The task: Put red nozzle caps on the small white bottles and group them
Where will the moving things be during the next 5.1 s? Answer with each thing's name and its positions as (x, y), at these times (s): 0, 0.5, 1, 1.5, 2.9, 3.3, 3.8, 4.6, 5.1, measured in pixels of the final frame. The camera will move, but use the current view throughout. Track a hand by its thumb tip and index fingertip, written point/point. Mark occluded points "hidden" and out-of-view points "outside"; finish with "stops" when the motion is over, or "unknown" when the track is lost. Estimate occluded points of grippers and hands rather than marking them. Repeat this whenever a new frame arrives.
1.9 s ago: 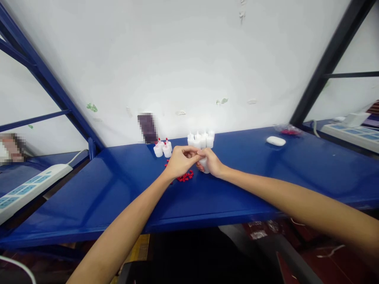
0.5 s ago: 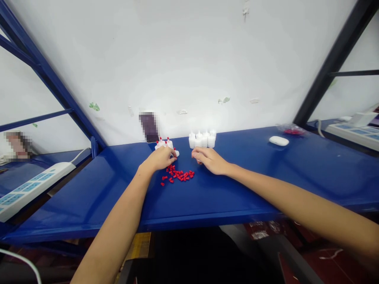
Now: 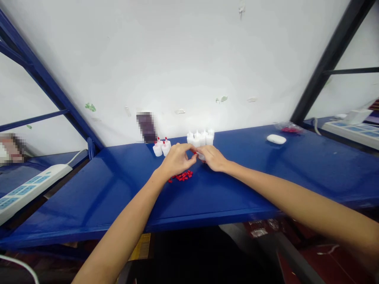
small white bottle: (201, 155) (202, 157) (202, 157) (174, 144) hidden hidden hidden hidden hidden
small white bottle: hidden hidden hidden (202, 158) (202, 158) (202, 157) (201, 155) (167, 145) hidden
small white bottle: hidden hidden hidden hidden hidden hidden hidden (212, 148) (205, 154)
red nozzle cap: (196, 153) (195, 154) (197, 153) (168, 142) hidden hidden hidden hidden hidden
red nozzle cap: hidden hidden hidden hidden (196, 146) (196, 147) (195, 146) (165, 141) hidden
left hand: (195, 156)/(196, 155) (198, 155)/(199, 157) (202, 155)/(202, 156) (173, 141)/(173, 139) (201, 149)/(199, 149) (202, 150)/(200, 150) (199, 148)/(199, 148) (171, 141)/(172, 141) (195, 175)/(195, 174)
right hand: (198, 148)/(202, 160) (195, 154)/(200, 164) (197, 153)/(204, 164) (195, 149)/(194, 153) (197, 143)/(195, 157) (196, 146)/(197, 157) (197, 144)/(195, 153) (208, 142)/(206, 150) (198, 155)/(201, 160)

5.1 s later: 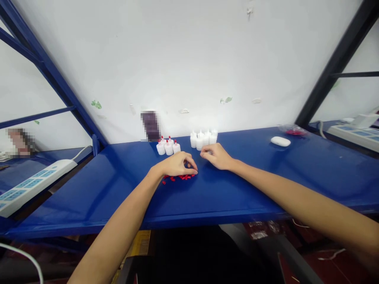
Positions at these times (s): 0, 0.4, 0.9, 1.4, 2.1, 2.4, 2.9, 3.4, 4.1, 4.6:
small white bottle: (208, 154) (208, 156) (207, 158) (206, 159) (206, 158) (207, 159) (205, 159) (198, 149) (175, 155) (175, 156)
red nozzle cap: (195, 172) (194, 170) (192, 158) (191, 162) (200, 153) (199, 152) (199, 155) (193, 146) (175, 150) (175, 151)
left hand: (197, 174)/(198, 173) (196, 170)/(197, 171) (191, 160)/(195, 160) (189, 162)/(195, 163) (200, 154)/(204, 153) (198, 154)/(202, 154) (200, 157)/(204, 157) (193, 146)/(193, 147) (176, 146)/(171, 147) unknown
right hand: (202, 154)/(204, 159) (203, 153)/(204, 159) (203, 152)/(205, 162) (200, 152)/(200, 162) (201, 148)/(201, 161) (201, 152)/(198, 159) (199, 154)/(196, 158) (201, 147)/(197, 148) (218, 126)/(217, 121) (213, 130)/(211, 125)

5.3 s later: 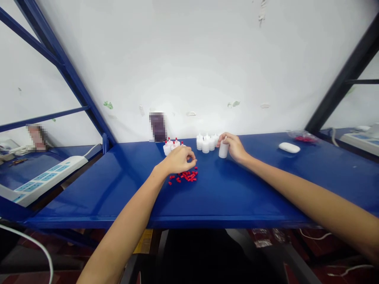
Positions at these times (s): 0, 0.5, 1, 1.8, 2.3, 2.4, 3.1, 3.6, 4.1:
small white bottle: (224, 149) (215, 159) (208, 157) (210, 158) (184, 150) stops
small white bottle: hidden hidden hidden hidden (217, 159) (218, 158) (210, 157) (211, 159) (208, 161)
red nozzle cap: hidden (196, 168) (202, 154) (204, 155) (182, 144) (181, 145) (183, 143) stops
left hand: (196, 160)/(192, 163) (196, 167)/(196, 167) (200, 157)/(202, 156) (206, 159)/(210, 158) (185, 144)/(180, 150) (183, 146)/(177, 151) (186, 148)/(182, 148) (182, 167)/(178, 168) (188, 167)/(189, 168)
right hand: (223, 143)/(220, 141) (210, 157)/(206, 160) (206, 159)/(205, 162) (204, 155)/(209, 164) (210, 151)/(206, 157) (213, 151)/(208, 157) (206, 151)/(203, 156) (208, 152)/(209, 161) (203, 154)/(204, 160)

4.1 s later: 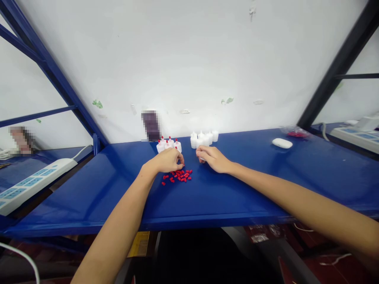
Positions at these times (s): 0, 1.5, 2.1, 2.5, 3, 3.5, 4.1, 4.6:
small white bottle: (202, 159) (204, 157) (206, 158) (206, 159) (173, 147) (174, 148) hidden hidden
small white bottle: hidden hidden hidden hidden hidden (213, 157) (206, 158) (204, 159)
red nozzle cap: (181, 166) (198, 154) (200, 153) (203, 154) (173, 140) hidden hidden hidden
red nozzle cap: hidden hidden hidden hidden hidden hidden (192, 172) (198, 156)
left hand: (182, 167)/(183, 167) (196, 157)/(200, 156) (203, 155)/(206, 154) (203, 158)/(206, 157) (174, 141)/(173, 141) (180, 146)/(180, 148) (194, 172)/(192, 169) (198, 158)/(197, 160)
right hand: (197, 152)/(198, 158) (199, 153)/(196, 159) (199, 152)/(200, 160) (201, 155)/(206, 162) (200, 151)/(202, 159) (203, 146)/(205, 154) (201, 153)/(198, 156) (200, 150)/(201, 160)

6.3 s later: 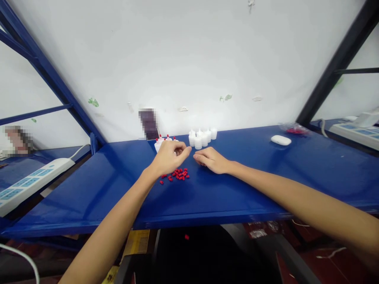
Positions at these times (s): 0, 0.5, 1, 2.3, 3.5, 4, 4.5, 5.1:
clear bag of red caps: (294, 129) (294, 129) (294, 129) (300, 124) (240, 160) (242, 161) (243, 159) (250, 131)
left hand: (191, 148)/(185, 160) (197, 249)/(201, 243) (221, 221)/(223, 220) (240, 280)/(247, 281) (229, 160)/(237, 163) (239, 169)/(235, 163) (235, 164)/(235, 163) (207, 145)/(203, 143)
right hand: (194, 156)/(203, 165) (193, 156)/(203, 165) (193, 157)/(203, 164) (287, 131)/(293, 122) (258, 161)/(255, 163) (258, 164)/(254, 166) (260, 162)/(255, 164) (253, 133)/(255, 130)

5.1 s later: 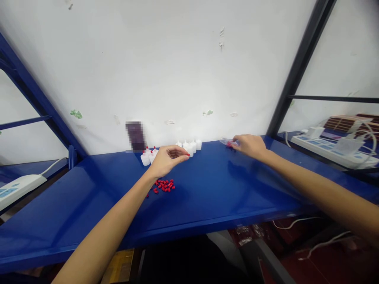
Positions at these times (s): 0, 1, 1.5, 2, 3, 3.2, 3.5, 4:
small white bottle: hidden (198, 171) (197, 172) (187, 161) hidden hidden hidden hidden
small white bottle: hidden hidden hidden (202, 168) (205, 165) (203, 167) (196, 169) (190, 169)
red nozzle cap: (188, 155) (192, 164) (193, 164) (182, 157) hidden hidden hidden hidden
left hand: (190, 157)/(188, 156) (195, 166)/(196, 166) (196, 169)/(197, 168) (182, 158)/(183, 161) (168, 172)/(170, 171) (163, 173)/(166, 174) (154, 174)/(158, 177) (160, 177)/(163, 178)
right hand: (232, 145)/(234, 143) (192, 163)/(191, 170) (194, 168)/(190, 168) (194, 158)/(189, 159) (204, 165)/(200, 164) (200, 164)/(197, 164) (194, 167)/(189, 165) (186, 172)/(183, 166)

